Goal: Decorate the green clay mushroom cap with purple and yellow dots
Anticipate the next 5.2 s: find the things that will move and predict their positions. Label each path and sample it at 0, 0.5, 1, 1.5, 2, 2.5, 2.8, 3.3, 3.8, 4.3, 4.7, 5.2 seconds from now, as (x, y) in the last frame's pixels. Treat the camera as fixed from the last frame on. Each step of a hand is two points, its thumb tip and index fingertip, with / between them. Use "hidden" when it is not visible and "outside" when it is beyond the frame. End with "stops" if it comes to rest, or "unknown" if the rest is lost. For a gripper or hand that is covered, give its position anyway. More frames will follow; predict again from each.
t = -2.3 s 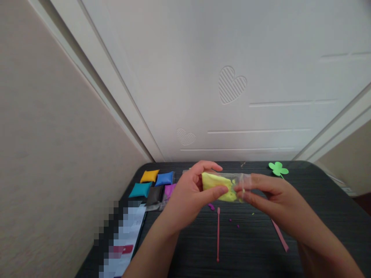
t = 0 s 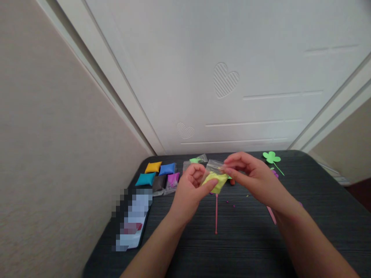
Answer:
clear bag of yellow clay: (215, 180) (212, 190) (208, 188) (208, 185) (203, 185) (186, 183) (188, 189) stops
left hand: (217, 181)/(208, 173) (210, 180)/(211, 177) (206, 182)/(208, 180) (203, 180)/(205, 177) (197, 176)/(199, 176) (184, 171)/(185, 169) (191, 176)/(189, 172) (202, 189)/(203, 186) (208, 212)/(213, 208) (207, 209)/(212, 206) stops
right hand: (227, 170)/(224, 164) (219, 180)/(213, 167) (211, 181)/(209, 182) (214, 178)/(214, 182) (213, 179)/(211, 182) (228, 167)/(223, 163) (256, 177)/(251, 174) (255, 198)/(249, 194) (254, 201)/(248, 196) (251, 204)/(245, 199) (249, 198)/(246, 199) (258, 191)/(259, 190)

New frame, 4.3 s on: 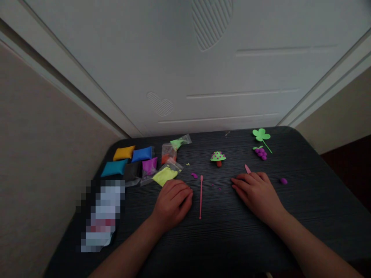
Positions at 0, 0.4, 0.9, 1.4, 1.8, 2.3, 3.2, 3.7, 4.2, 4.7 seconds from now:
right hand: (237, 187)/(231, 181) (235, 180)/(232, 181) (247, 174)/(247, 172) (257, 170)/(255, 170) (265, 171)/(264, 173) (271, 170)/(270, 175) (263, 172)/(259, 160) (264, 175)/(257, 159) (265, 179)/(261, 160) (264, 176)/(262, 158)

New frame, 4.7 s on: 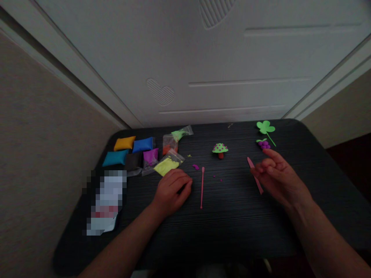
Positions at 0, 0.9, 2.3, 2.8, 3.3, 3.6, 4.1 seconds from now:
right hand: (268, 168)/(266, 150) (275, 166)/(272, 165) (280, 160)/(273, 169) (286, 158)/(277, 168) (277, 161)/(271, 168) (270, 164)/(267, 173) (238, 174)/(234, 171)

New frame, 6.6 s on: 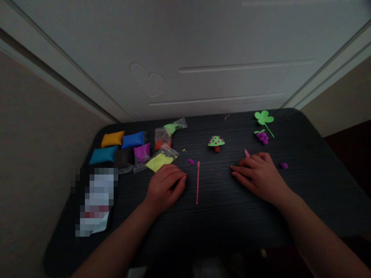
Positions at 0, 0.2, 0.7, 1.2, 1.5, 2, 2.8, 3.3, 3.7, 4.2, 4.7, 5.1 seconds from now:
left hand: (183, 180)/(187, 178) (184, 180)/(187, 178) (184, 179)/(188, 177) (183, 179)/(188, 177) (183, 179)/(187, 177) (183, 179)/(187, 177) (204, 171)/(206, 167) (210, 171)/(212, 171) stops
right hand: (237, 174)/(232, 169) (237, 175)/(231, 169) (238, 172)/(233, 167) (238, 172)/(232, 168) (237, 173)/(231, 170) (238, 170)/(232, 166) (240, 166)/(237, 164) stops

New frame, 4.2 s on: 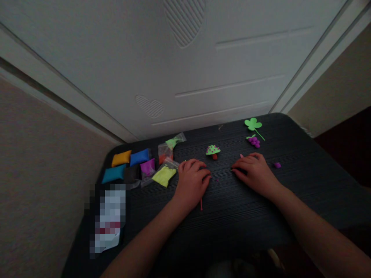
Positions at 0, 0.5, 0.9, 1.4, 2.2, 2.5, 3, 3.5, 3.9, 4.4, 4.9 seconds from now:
tiny yellow clay piece: (232, 170) (232, 171) hidden hidden (228, 136) (226, 136) (225, 136) (221, 133) (224, 134) stops
left hand: (210, 175)/(212, 174) (209, 178)/(211, 176) (210, 177)/(212, 177) (212, 177)/(214, 178) (212, 142)/(215, 131) (214, 142)/(218, 131) (213, 141)/(218, 132) (211, 136)/(213, 127) (213, 138)/(212, 129) (214, 141)/(216, 130) (215, 140)/(217, 132)
right hand: (235, 170)/(233, 169) (235, 172)/(232, 171) (235, 170)/(233, 170) (235, 169)/(233, 170) (226, 138)/(221, 132) (223, 139)/(218, 132) (222, 141)/(217, 132) (228, 141)/(220, 125) (227, 153)/(215, 130) (228, 151)/(210, 124) (227, 153)/(210, 128)

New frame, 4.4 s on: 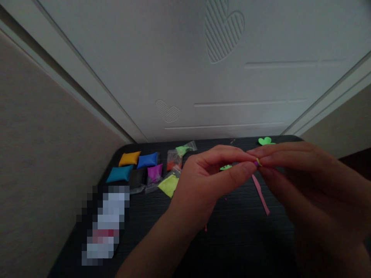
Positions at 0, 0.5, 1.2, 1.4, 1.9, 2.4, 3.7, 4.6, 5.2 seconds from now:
tiny yellow clay piece: (259, 161) (259, 163) (261, 169) (261, 168) (261, 168) (260, 168) (260, 173) (256, 157) (260, 165)
left hand: (255, 169)/(262, 160) (255, 168)/(263, 162) (254, 173)/(262, 164) (254, 173)/(264, 166) (254, 173)/(262, 165) (255, 171)/(261, 165) (257, 176)/(264, 169) (253, 162)/(255, 158) (258, 167)/(258, 159)
right hand: (263, 180)/(264, 157) (261, 182)/(261, 159) (259, 186)/(254, 162) (261, 185)/(257, 164) (261, 183)/(260, 160) (260, 183)/(258, 165) (272, 176)/(269, 165) (269, 166)/(271, 152) (263, 171)/(262, 163)

